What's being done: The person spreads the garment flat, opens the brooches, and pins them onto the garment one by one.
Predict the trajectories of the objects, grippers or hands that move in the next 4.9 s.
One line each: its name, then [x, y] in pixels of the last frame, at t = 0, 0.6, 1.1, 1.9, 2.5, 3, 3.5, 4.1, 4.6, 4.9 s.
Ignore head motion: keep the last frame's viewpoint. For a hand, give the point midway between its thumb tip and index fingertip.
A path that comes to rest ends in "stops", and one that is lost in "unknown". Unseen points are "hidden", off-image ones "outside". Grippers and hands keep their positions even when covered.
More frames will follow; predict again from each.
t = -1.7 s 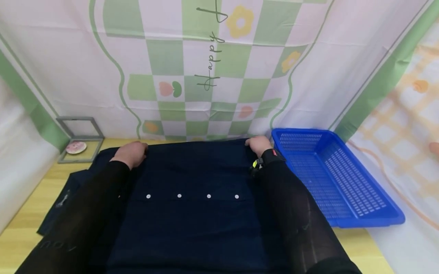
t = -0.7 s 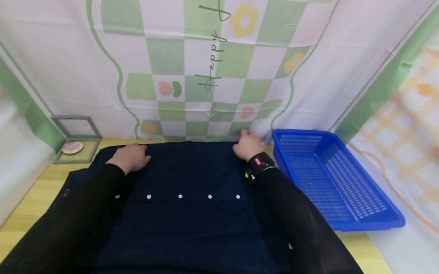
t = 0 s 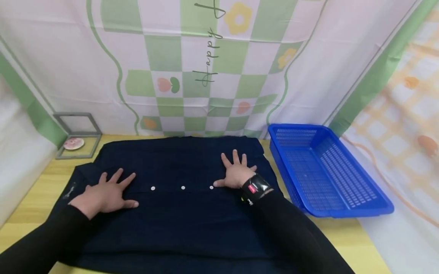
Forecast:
left hand: [145, 190] [143, 200] [126, 233] [88, 237] [91, 245] [108, 266] [99, 169] [90, 145] stops
right hand: [226, 171] [247, 212] [269, 245] [287, 246] [292, 256] [294, 260] [296, 244] [285, 240] [283, 246] [283, 248]

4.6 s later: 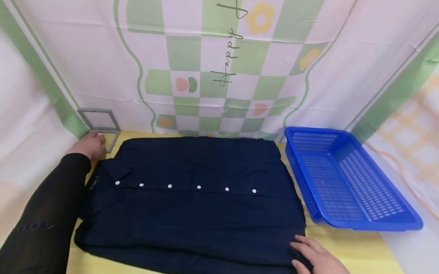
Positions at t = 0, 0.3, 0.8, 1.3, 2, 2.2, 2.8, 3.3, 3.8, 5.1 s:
round pink pin brooch: [96, 137] [98, 136] [101, 134] [115, 131] [153, 166] [169, 195] [210, 231] [222, 231] [224, 243] [227, 240]
left hand: [113, 141] [111, 142] [107, 134] [123, 130] [164, 163] [181, 186] [208, 219] [223, 217] [223, 213] [224, 211]
right hand: [297, 254] [296, 257] [295, 257] [283, 240] [243, 214] [231, 211] [224, 210] [229, 213] [231, 237] [237, 209]

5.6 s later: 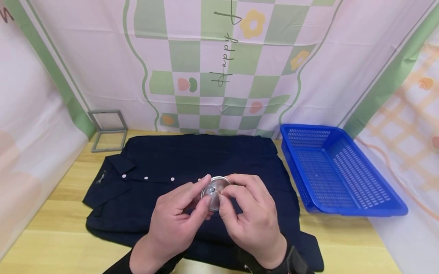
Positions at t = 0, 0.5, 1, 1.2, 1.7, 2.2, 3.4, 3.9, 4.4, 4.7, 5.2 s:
round pink pin brooch: [215, 193] [215, 191] [208, 176] [205, 174] [197, 181] [200, 176] [153, 196] [153, 198] [152, 194] [151, 193] [143, 187]
left hand: [219, 188] [220, 187] [210, 171] [208, 170] [203, 176] [160, 184] [148, 195] [148, 192] [144, 191] [146, 189] [147, 185]
right hand: [232, 195] [235, 191] [230, 177] [224, 175] [210, 185] [208, 169] [161, 196] [160, 196] [160, 193] [159, 191] [152, 185]

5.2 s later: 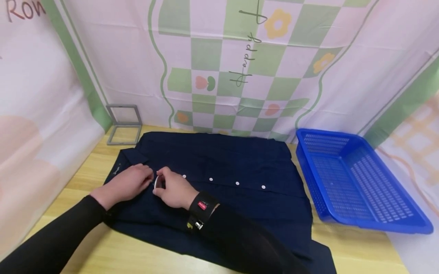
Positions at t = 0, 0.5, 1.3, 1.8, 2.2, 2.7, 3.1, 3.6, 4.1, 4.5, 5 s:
round pink pin brooch: [156, 183] [158, 182] [157, 180] [157, 180] [157, 179] [159, 175] [160, 179] [166, 185] stops
left hand: [160, 181] [162, 182] [161, 182] [162, 181] [162, 179] [163, 183] [165, 184] [171, 189] [173, 186] stops
right hand: [165, 181] [166, 180] [167, 179] [166, 178] [166, 177] [168, 174] [170, 177] [178, 183] stops

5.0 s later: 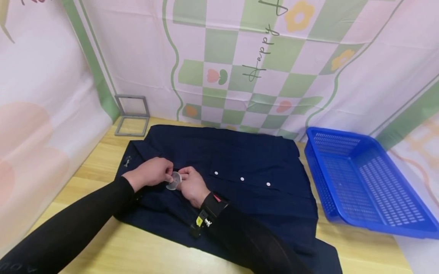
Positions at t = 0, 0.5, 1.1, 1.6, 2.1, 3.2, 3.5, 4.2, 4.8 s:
round pink pin brooch: [174, 180] [170, 180] [160, 176] [163, 181] stops
left hand: [180, 179] [175, 182] [167, 179] [166, 182] [158, 225] [147, 232] [150, 227] [171, 173] [182, 156]
right hand: [186, 179] [183, 178] [176, 167] [217, 210] [291, 259] [323, 270] outside [281, 195] [282, 154]

